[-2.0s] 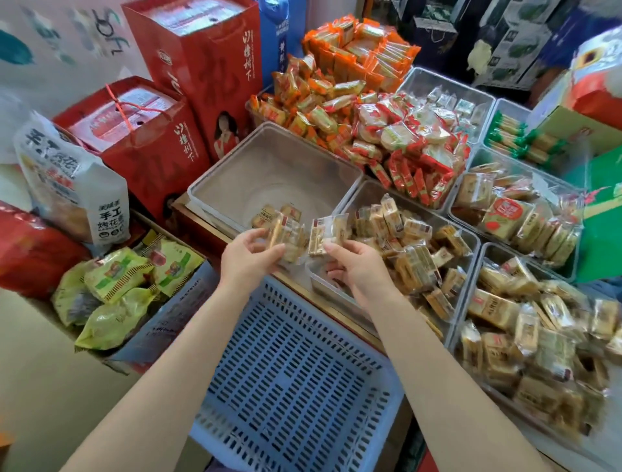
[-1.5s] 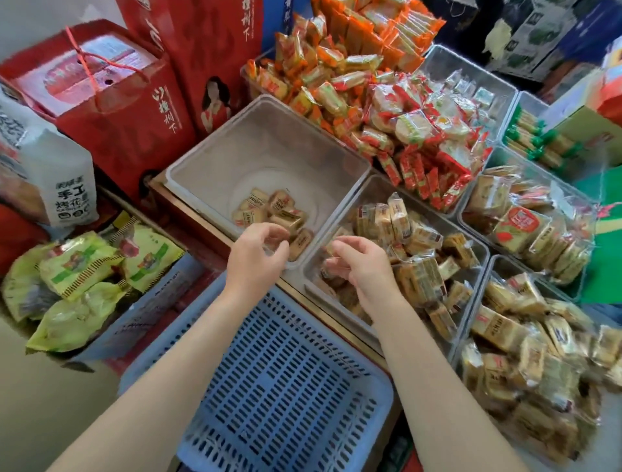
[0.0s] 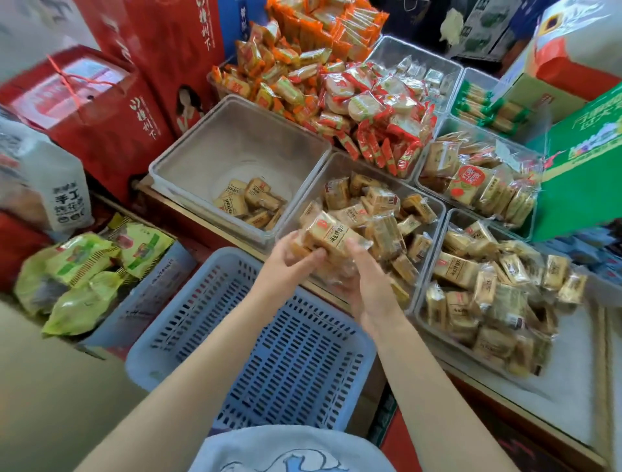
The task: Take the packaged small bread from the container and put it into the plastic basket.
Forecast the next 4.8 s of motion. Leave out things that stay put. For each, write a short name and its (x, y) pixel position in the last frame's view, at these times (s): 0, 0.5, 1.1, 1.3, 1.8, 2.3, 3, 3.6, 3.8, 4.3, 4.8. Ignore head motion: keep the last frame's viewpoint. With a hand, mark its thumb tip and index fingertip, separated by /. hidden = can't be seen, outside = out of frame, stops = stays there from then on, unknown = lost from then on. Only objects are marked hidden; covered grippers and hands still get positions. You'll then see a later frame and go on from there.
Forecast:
small bread packet in clear wrap: (332, 234) (311, 318) (311, 362) (319, 373) (319, 372) (320, 354) (309, 334) (310, 322) (316, 324) (327, 325) (321, 335)
small bread packet in clear wrap: (305, 247) (271, 338) (273, 371) (280, 380) (275, 378) (279, 372) (265, 386) (268, 375) (273, 374) (270, 341) (270, 333)
left hand: (330, 249)/(312, 232) (297, 330)/(293, 300) (314, 372)/(306, 337) (321, 387)/(312, 350) (328, 374)/(311, 348) (301, 336)/(299, 340) (297, 354)/(300, 338) (280, 328)/(294, 328) (287, 328)/(301, 329) (276, 331)/(285, 318) (278, 317)/(280, 304)
right hand: (343, 242)/(327, 242) (303, 348)/(310, 313) (332, 339)/(324, 345) (338, 339)/(333, 355) (339, 335)/(334, 340) (329, 340)/(328, 335) (333, 332)/(320, 330) (345, 326)/(345, 340) (343, 323)/(333, 324) (338, 320)/(336, 312) (314, 305)/(311, 298)

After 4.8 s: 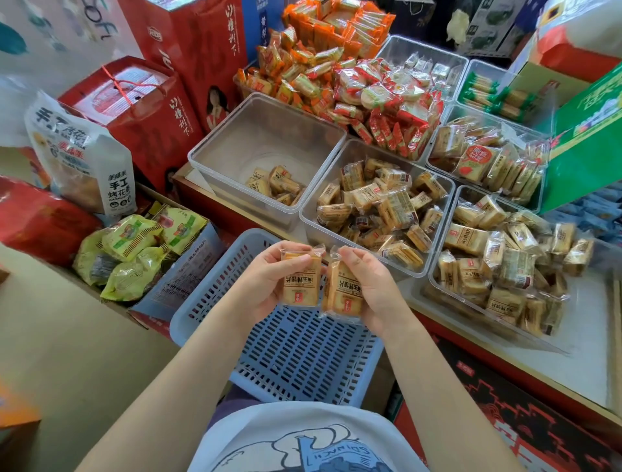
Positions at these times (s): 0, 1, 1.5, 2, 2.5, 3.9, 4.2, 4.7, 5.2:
small bread packet in clear wrap: (344, 288) (299, 191) (299, 185) stops
small bread packet in clear wrap: (301, 277) (273, 175) (280, 183) stops
small bread packet in clear wrap: (333, 214) (333, 214) (333, 214) (332, 213) (337, 204) (327, 222) (316, 259) (299, 297) (302, 338)
small bread packet in clear wrap: (397, 210) (397, 210) (397, 210) (397, 210) (397, 210) (347, 224) (335, 271) (315, 319) (320, 345)
left hand: (309, 258)/(309, 251) (275, 178)/(267, 173) (306, 179)/(301, 174) (326, 217)/(307, 188) (327, 194)/(322, 188) (346, 225)/(346, 223) (345, 274)/(326, 256) (320, 296)/(308, 289) (315, 321)/(319, 315)
right hand: (339, 250)/(335, 251) (298, 170)/(314, 168) (344, 170)/(344, 168) (329, 208)/(334, 193) (342, 192)/(336, 197) (359, 223)/(353, 226) (356, 247)/(349, 256) (337, 296)/(330, 302) (331, 314)/(325, 324)

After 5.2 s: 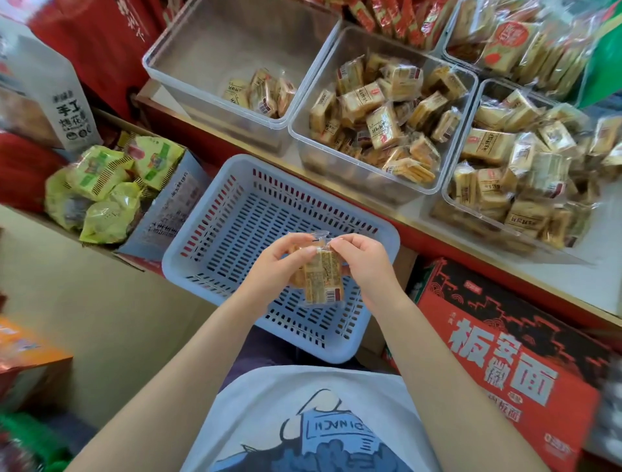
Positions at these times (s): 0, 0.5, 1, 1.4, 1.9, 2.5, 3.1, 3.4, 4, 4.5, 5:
small bread packet in clear wrap: (301, 268) (302, 267) (308, 252) (304, 235) (288, 212) (275, 147) (261, 112) (255, 107) stops
small bread packet in clear wrap: (322, 273) (326, 268) (313, 229) (343, 222) (347, 210) (298, 142) (257, 78) stops
small bread packet in clear wrap: (363, 99) (363, 99) (363, 99) (363, 99) (363, 99) (363, 99) (363, 99) (363, 99) (354, 90) (318, 127) (309, 144)
small bread packet in clear wrap: (383, 126) (383, 126) (383, 126) (383, 126) (383, 126) (383, 126) (383, 126) (383, 126) (372, 124) (363, 122) (352, 127)
left hand: (314, 248)/(318, 242) (312, 229)/(315, 249) (309, 219)/(311, 215) (299, 216)/(285, 190) (280, 193)/(285, 196) (271, 127)/(268, 122) (268, 94)/(261, 92) (332, 136)/(301, 101) (333, 113)/(304, 93) (316, 114)/(310, 120) (305, 131)/(302, 138)
right hand: (332, 240)/(325, 251) (339, 229)/(331, 241) (324, 227)/(323, 232) (346, 197)/(343, 206) (349, 182)/(340, 187) (299, 113)/(295, 115) (313, 88)/(308, 85) (358, 112)/(361, 119) (348, 102)/(341, 114) (368, 116)/(370, 107) (360, 120)/(365, 113)

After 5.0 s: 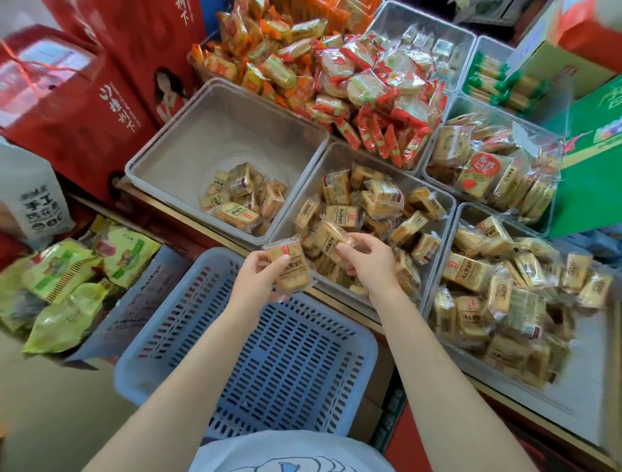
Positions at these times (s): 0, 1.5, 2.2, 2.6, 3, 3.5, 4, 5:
small bread packet in clear wrap: (289, 266) (259, 331) (266, 316) (289, 329) (293, 319) (289, 316) (277, 315) (259, 252)
small bread packet in clear wrap: (334, 241) (266, 370) (269, 295) (290, 302) (292, 292) (288, 287) (316, 309) (305, 255)
left hand: (285, 256)/(281, 257) (252, 350)/(256, 331) (251, 300)/(260, 299) (281, 310)/(290, 315) (291, 303)/(290, 304) (281, 299)/(276, 298) (285, 313)/(278, 306) (240, 254)/(256, 250)
right hand: (342, 245)/(347, 234) (275, 342)/(272, 353) (278, 308)/(283, 316) (307, 331)/(313, 329) (313, 327)/(326, 309) (297, 330)/(315, 299) (309, 313)/(313, 302) (285, 235)/(273, 247)

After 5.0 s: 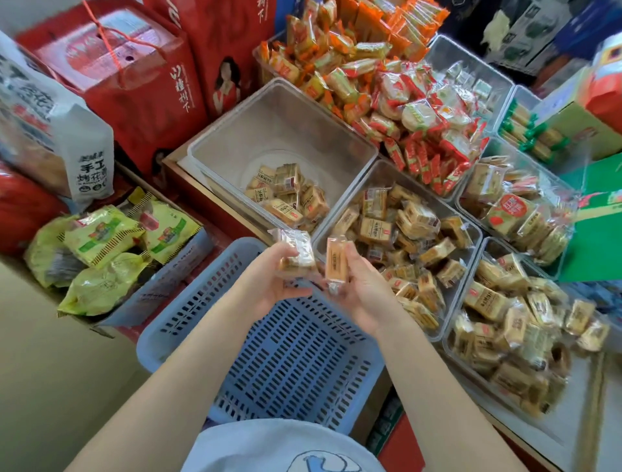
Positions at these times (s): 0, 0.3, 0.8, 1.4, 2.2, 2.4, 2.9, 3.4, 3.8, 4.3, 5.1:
small bread packet in clear wrap: (294, 250) (278, 190) (238, 163) stops
small bread packet in clear wrap: (336, 261) (314, 196) (326, 169) stops
small bread packet in clear wrap: (418, 220) (418, 220) (418, 220) (421, 219) (388, 251) (356, 280) (312, 335) (332, 351) (335, 352) (334, 356) (351, 350)
small bread packet in clear wrap: hidden hidden hidden hidden (372, 265) (345, 289) (283, 324) (279, 341) (302, 329) (301, 327) (313, 342)
left hand: (298, 252)/(309, 251) (284, 205)/(272, 187) (345, 227)/(341, 201) (368, 236)/(351, 201) (380, 279)/(379, 225) (361, 308)/(357, 256) (308, 310)/(306, 310) (291, 291)/(302, 327) (338, 332)/(329, 294) (332, 333)/(327, 294) (346, 329)/(345, 331)
right hand: (345, 242)/(326, 250) (317, 211)/(326, 198) (388, 234)/(389, 233) (425, 206)/(411, 231) (386, 253)/(395, 263) (353, 284)/(364, 279) (310, 336)/(314, 319) (334, 325)/(314, 326) (343, 320)/(329, 313) (347, 329)/(343, 329) (370, 312)/(366, 322)

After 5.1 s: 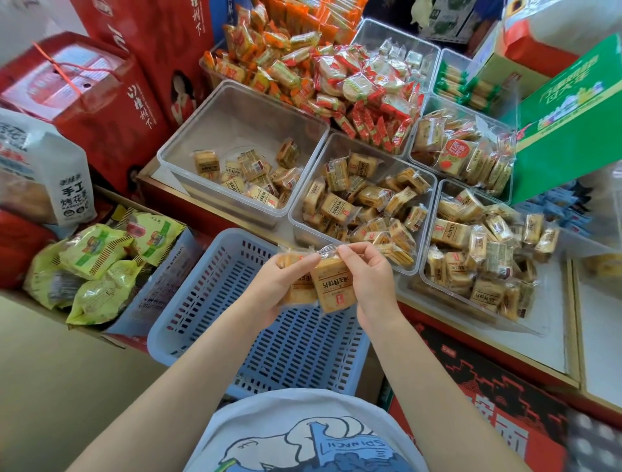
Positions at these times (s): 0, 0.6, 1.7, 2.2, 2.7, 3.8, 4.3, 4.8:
small bread packet in clear wrap: (333, 281) (302, 247) (299, 249) (297, 248) (297, 249) (282, 262) (277, 235) (258, 169)
small bread packet in clear wrap: (298, 279) (293, 272) (304, 282) (301, 281) (302, 281) (334, 244) (313, 222) (276, 173)
left hand: (322, 260)/(325, 267) (297, 242)/(305, 248) (304, 251)/(303, 253) (300, 246)/(302, 254) (299, 246)/(299, 254) (293, 229)/(305, 251) (278, 217)/(284, 226) (259, 177)/(252, 162)
right hand: (341, 246)/(339, 253) (324, 254)/(324, 256) (326, 258)/(327, 257) (328, 258)/(334, 249) (311, 270)/(324, 244) (339, 231)/(324, 236) (317, 209)/(309, 221) (286, 174)/(290, 174)

